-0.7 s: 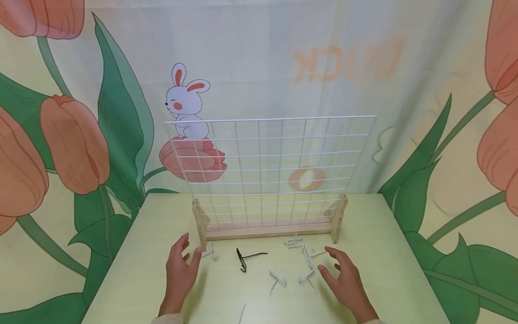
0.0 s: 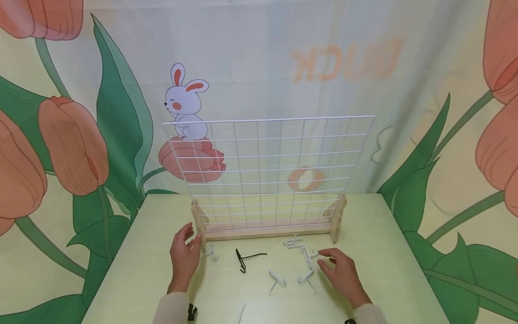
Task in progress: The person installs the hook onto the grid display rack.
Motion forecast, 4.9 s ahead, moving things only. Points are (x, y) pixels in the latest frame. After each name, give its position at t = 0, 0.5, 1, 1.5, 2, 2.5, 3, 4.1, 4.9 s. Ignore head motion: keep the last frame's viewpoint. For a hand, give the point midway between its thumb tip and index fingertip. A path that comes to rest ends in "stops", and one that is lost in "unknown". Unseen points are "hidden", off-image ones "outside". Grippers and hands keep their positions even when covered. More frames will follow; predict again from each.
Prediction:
white long-pronged metal hook: (309, 257) (309, 257) (310, 256) (309, 257) (309, 258) (309, 257) (309, 257) (309, 241) (316, 214)
right hand: (313, 249) (316, 243) (314, 245) (313, 246) (313, 248) (313, 247) (314, 247) (315, 235) (323, 214)

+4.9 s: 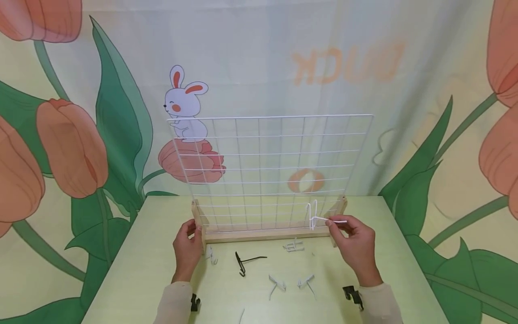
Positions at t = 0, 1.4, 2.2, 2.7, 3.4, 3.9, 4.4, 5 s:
white long-pronged metal hook: (316, 217) (312, 181) (311, 183) stops
right hand: (323, 216) (316, 183) (311, 188) (309, 192) (310, 212) (300, 222) (294, 228) (291, 232)

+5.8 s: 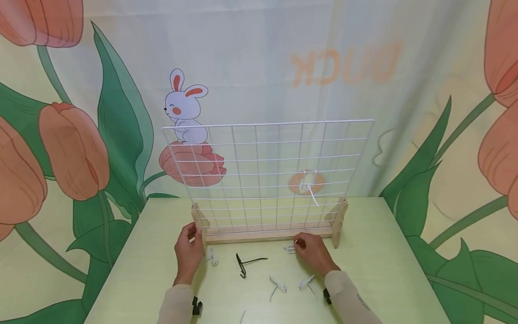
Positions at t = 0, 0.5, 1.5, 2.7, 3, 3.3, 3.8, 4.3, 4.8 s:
white short metal hook: (291, 248) (290, 248) (290, 248) (284, 239) (283, 233) (283, 221) (282, 203) (277, 189) (270, 183)
right hand: (291, 236) (290, 236) (289, 237) (283, 233) (284, 228) (284, 220) (283, 203) (276, 191) (268, 185)

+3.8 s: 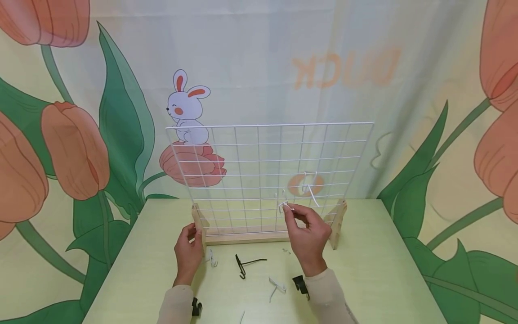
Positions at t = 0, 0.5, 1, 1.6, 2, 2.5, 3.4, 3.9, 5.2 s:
white short metal hook: (283, 203) (278, 189) (271, 183) stops
right hand: (284, 203) (278, 191) (270, 185) (268, 188) (269, 191) (275, 206) (295, 242) (304, 259) (304, 277)

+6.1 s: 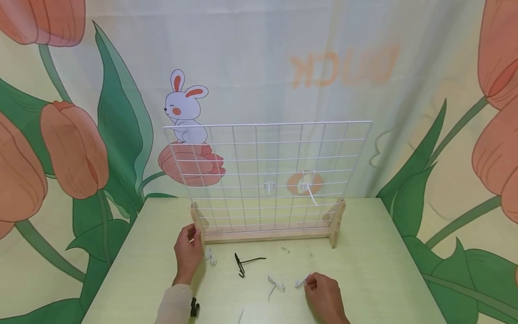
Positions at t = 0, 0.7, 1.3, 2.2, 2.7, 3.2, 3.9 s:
white metal hook: (303, 283) (306, 280) (306, 265) (302, 238) (297, 206) (292, 182) (290, 156)
right hand: (303, 275) (304, 270) (306, 255) (301, 230) (296, 203) (292, 182) (290, 157)

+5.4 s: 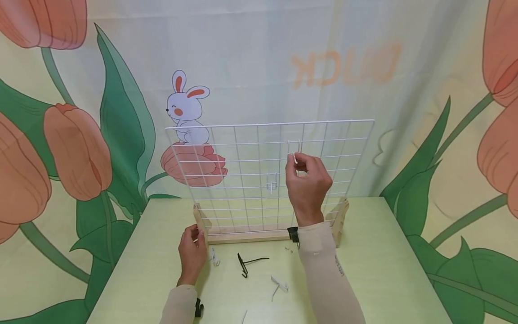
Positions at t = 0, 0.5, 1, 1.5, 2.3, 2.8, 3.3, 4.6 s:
right hand: (291, 156) (292, 162) (289, 178) (286, 208) (285, 252) (285, 273) (284, 277) (284, 268)

